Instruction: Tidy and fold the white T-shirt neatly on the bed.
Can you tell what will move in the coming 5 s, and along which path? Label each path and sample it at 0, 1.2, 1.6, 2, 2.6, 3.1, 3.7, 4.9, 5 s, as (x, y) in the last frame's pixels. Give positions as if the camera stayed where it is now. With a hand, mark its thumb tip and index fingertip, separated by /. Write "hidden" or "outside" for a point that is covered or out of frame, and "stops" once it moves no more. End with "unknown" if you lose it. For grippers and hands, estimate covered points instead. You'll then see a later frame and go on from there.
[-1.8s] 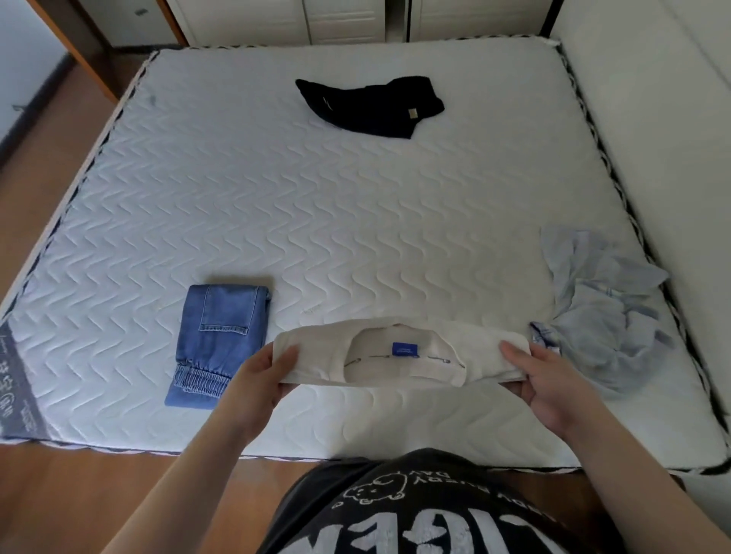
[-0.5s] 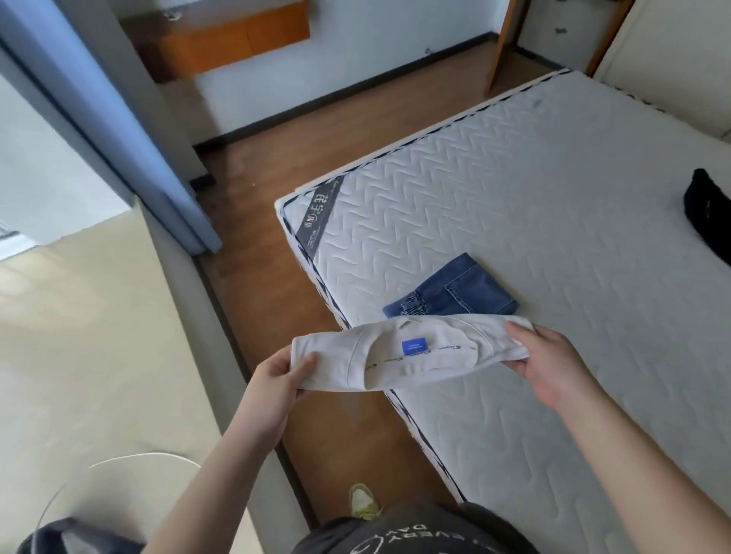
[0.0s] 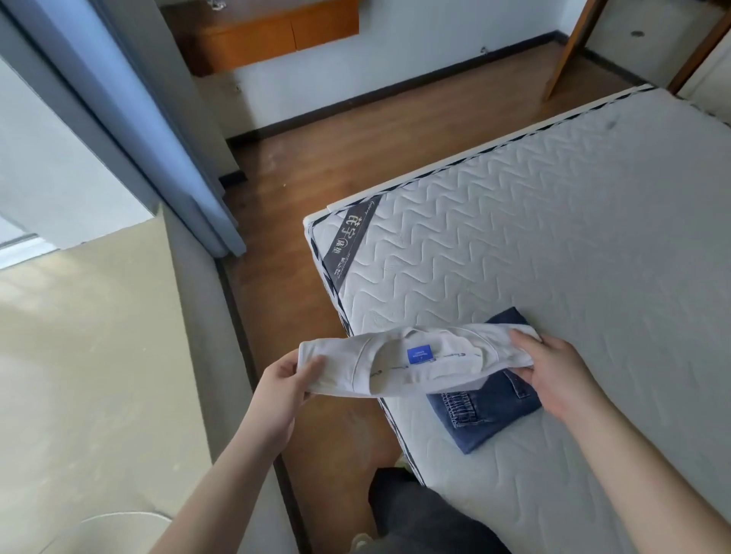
white T-shirt with black lettering: (417, 359) (383, 193) (400, 259) (417, 277) stops
left hand: (324, 355)/(337, 350) (355, 219)/(358, 223) (384, 308)/(385, 309) (399, 335)/(398, 345) (376, 292)/(376, 292) (386, 253)/(379, 242) (386, 256)/(379, 245) (401, 281)/(396, 265) (401, 283)/(395, 268)
right hand: (510, 330)/(501, 328) (445, 189)/(445, 193) (462, 272)/(464, 278) (483, 296)/(490, 302) (456, 274)/(459, 266) (392, 246)/(392, 238) (424, 234)/(433, 223) (428, 269)/(440, 256) (427, 271)/(439, 256)

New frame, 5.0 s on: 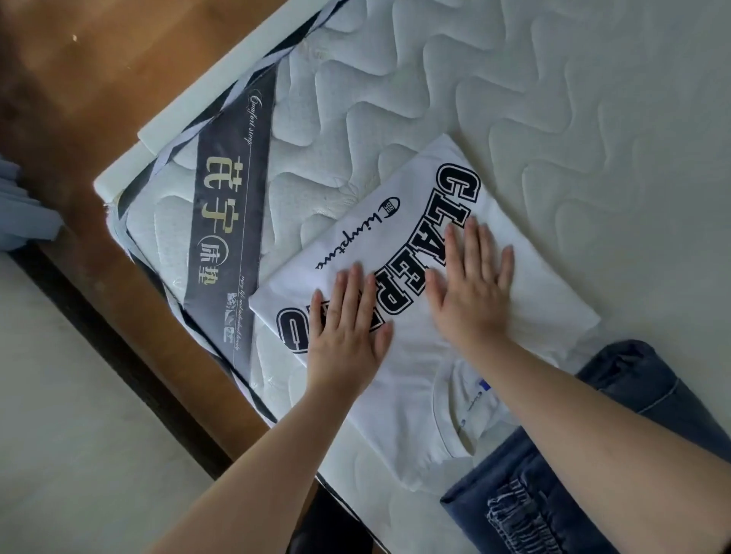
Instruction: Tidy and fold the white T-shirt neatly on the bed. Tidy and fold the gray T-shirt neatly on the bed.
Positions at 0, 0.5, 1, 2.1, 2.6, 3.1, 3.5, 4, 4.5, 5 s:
left hand: (383, 321)/(361, 278) (385, 317)/(364, 273) outside/(406, 543) unknown
right hand: (434, 270)/(457, 228) (430, 272)/(453, 228) outside/(496, 537) unknown

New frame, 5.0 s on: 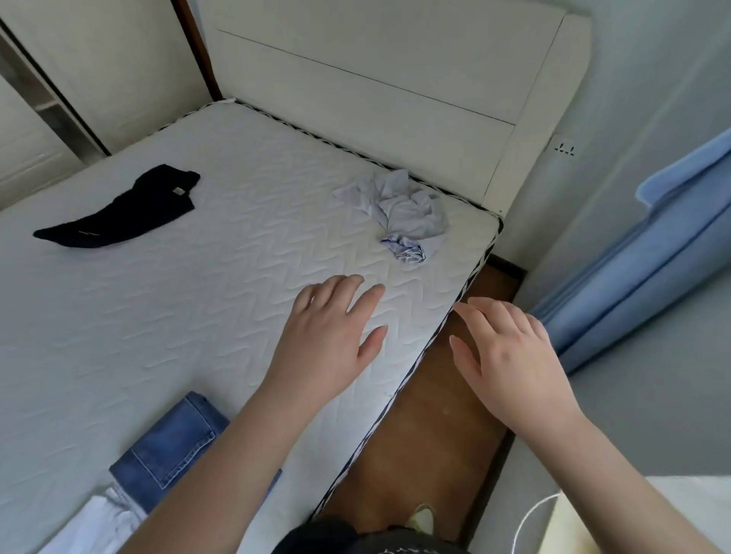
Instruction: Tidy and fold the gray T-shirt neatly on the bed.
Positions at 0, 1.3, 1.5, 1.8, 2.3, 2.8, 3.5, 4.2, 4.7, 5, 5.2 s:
gray T-shirt with plaid collar: (400, 211) (400, 211) (400, 211) (400, 211) (399, 211) (395, 197) (362, 241) (295, 207) (285, 172) (288, 185) (297, 183)
left hand: (376, 324)/(370, 292) (394, 212)/(395, 195) (399, 218)/(399, 205) (400, 239)/(395, 231) (392, 247)/(393, 246) (383, 239)/(382, 241) (318, 203)/(324, 198) (212, 113)/(218, 100) (188, 42)/(201, 56) (257, 86)/(249, 89) (247, 63)/(253, 70)
right hand: (460, 343)/(465, 311) (440, 202)/(440, 189) (439, 210)/(438, 197) (422, 237)/(417, 228) (417, 255)/(413, 244) (411, 237)/(406, 236) (363, 195)/(364, 191) (316, 89)/(303, 90) (305, 50)/(328, 56) (301, 38)/(295, 39) (294, 59)/(284, 44)

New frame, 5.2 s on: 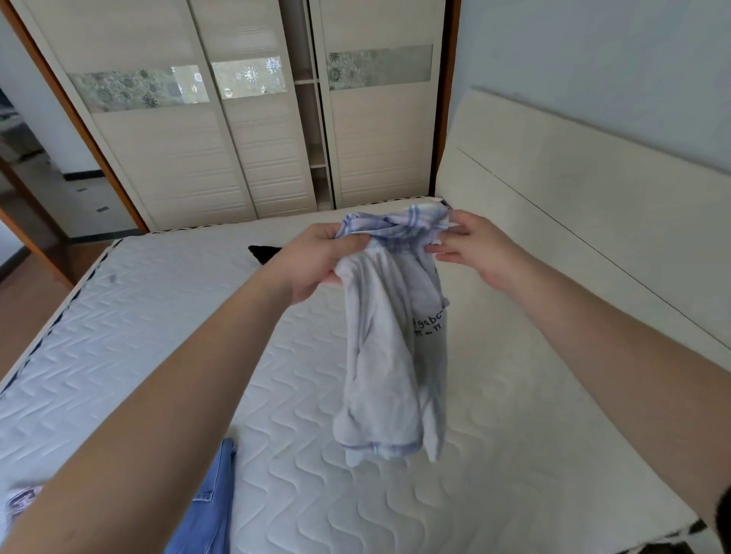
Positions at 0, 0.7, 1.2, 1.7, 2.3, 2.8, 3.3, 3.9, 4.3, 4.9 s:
gray T-shirt with plaid collar: (391, 337) (388, 348) (386, 346) (391, 404) (394, 398) (398, 424) (401, 403) (395, 452) (402, 473) (425, 489)
left hand: (366, 240)/(374, 244) (392, 237)/(389, 246) (407, 376)/(373, 322) (365, 333)/(371, 338) (383, 325)/(394, 327) (411, 431)/(387, 390) (411, 460)/(388, 442) (315, 419)/(322, 407) (314, 459)/(318, 464) (302, 495)/(306, 501)
right hand: (436, 236)/(430, 223) (410, 344)/(409, 352) (396, 249)/(392, 259) (417, 333)/(412, 336) (414, 370)/(405, 382) (394, 354)/(386, 356) (415, 337)/(408, 332) (478, 410)/(489, 402) (500, 474)/(494, 459) (586, 522)/(581, 519)

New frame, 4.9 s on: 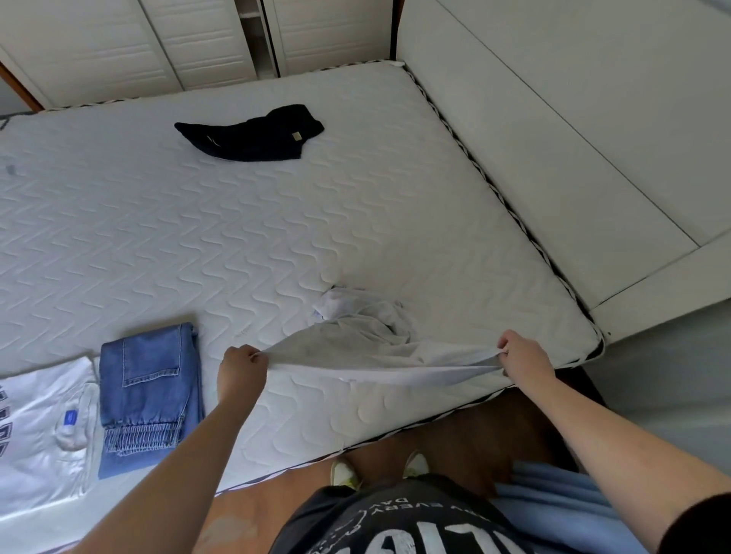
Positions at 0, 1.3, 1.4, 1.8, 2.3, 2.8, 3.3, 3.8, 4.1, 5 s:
gray T-shirt with plaid collar: (371, 343) (372, 342) (372, 344) (375, 343) (361, 332) (332, 198) (317, 36) (343, 212) (347, 259) (349, 272)
left hand: (256, 357)/(261, 362) (270, 382)/(273, 374) (257, 381)/(263, 378) (267, 385)/(271, 384) (242, 359)/(243, 345) (182, 116)/(189, 113) outside (232, 274)/(240, 265) (257, 321)/(257, 335) (261, 364)/(258, 365)
right hand: (505, 354)/(502, 352) (484, 337)/(478, 330) (493, 339)/(490, 328) (488, 341)/(482, 341) (473, 325)/(469, 321) (448, 86)/(444, 80) outside (460, 235)/(453, 231) (460, 290)/(460, 295) (456, 324)/(463, 323)

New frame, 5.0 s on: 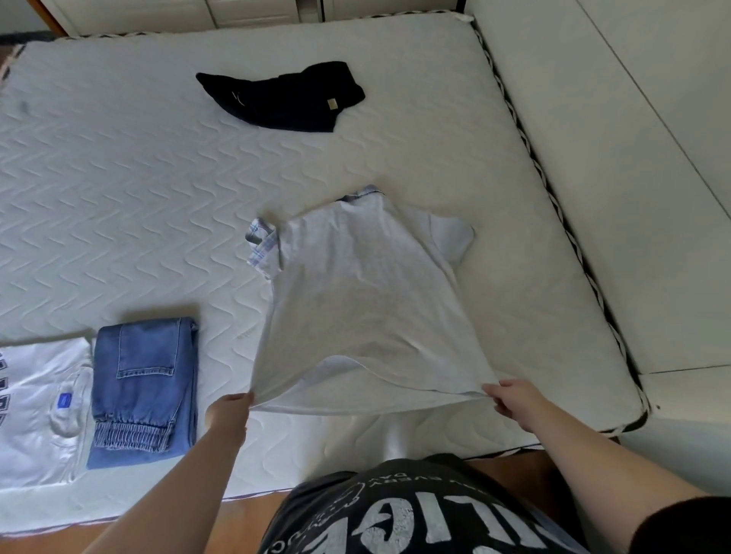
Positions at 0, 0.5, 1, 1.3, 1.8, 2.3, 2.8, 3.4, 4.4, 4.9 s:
gray T-shirt with plaid collar: (365, 303) (366, 309) (363, 266) (358, 151) (361, 89) (369, 254) (372, 307) (376, 326) (383, 329) (383, 329)
left hand: (253, 396)/(251, 395) (226, 405)/(225, 409) (267, 271)/(271, 270) outside (153, 50)/(160, 59) (268, 348)/(265, 350) (264, 444)/(266, 450) (282, 475)/(275, 482) (282, 427)/(285, 423) (266, 342)/(270, 339)
right hand: (482, 388)/(490, 392) (502, 404)/(505, 400) (477, 243)/(477, 248) outside (563, 3)/(562, 11) (495, 318)/(495, 313) (505, 415)/(508, 417) (509, 438)/(516, 438) (413, 387)/(412, 380) (362, 307)/(362, 301)

